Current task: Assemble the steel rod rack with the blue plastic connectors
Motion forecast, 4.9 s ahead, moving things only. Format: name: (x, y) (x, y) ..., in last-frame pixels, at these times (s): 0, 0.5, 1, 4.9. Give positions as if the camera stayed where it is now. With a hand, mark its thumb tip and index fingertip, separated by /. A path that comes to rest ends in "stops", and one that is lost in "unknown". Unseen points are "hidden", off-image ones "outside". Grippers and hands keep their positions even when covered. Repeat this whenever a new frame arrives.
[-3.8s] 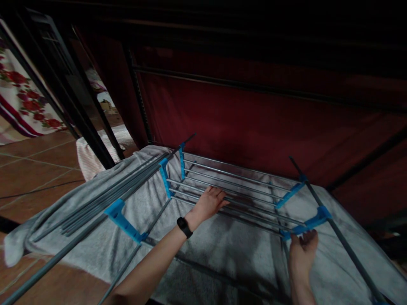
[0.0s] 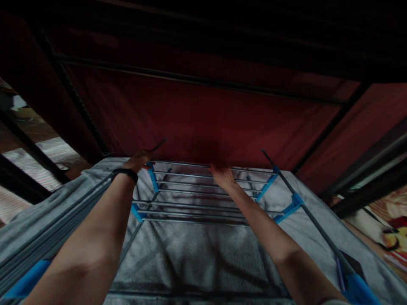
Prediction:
right hand: (210, 169)/(211, 169) (209, 167)/(210, 167) (209, 169)/(210, 168) (268, 169)/(268, 173)

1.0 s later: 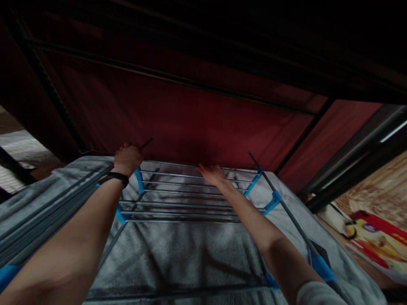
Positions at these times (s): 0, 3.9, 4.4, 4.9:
right hand: (198, 169)/(200, 168) (254, 169)/(253, 174) stops

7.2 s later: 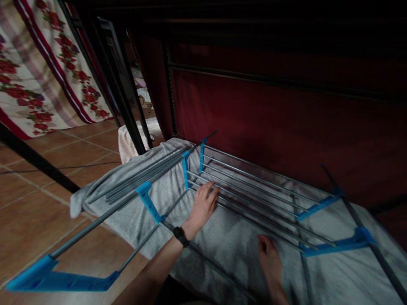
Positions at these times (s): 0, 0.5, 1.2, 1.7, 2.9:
left hand: (215, 199)/(220, 190) (189, 238)/(193, 230) (180, 228)/(182, 219) (162, 227)/(157, 224) (168, 216)/(166, 209)

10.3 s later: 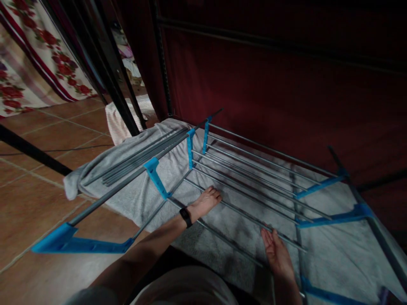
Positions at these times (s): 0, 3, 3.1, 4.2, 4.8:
steel rod: (237, 209) (229, 204) (228, 204) (228, 206) (226, 204)

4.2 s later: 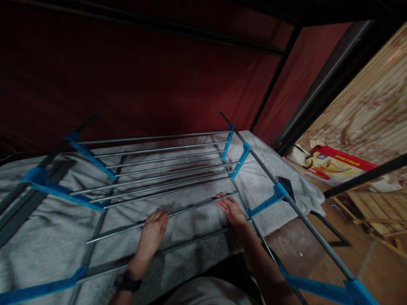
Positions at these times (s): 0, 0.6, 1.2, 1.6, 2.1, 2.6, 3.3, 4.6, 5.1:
left hand: (168, 218)/(171, 214) (163, 218)/(166, 213) (163, 217)/(166, 213) (162, 217)/(166, 212) (162, 216)/(166, 212) (161, 216)/(165, 212) (164, 220)/(170, 215) (158, 223)/(162, 220) (161, 228)/(164, 221)
right hand: (223, 198)/(223, 196) (230, 200)/(229, 194) (226, 197)/(227, 193) (228, 198)/(229, 190) (236, 190)/(239, 186) (234, 193)/(238, 186) (229, 200)/(227, 193) (226, 205)/(227, 199) (226, 207)/(227, 201)

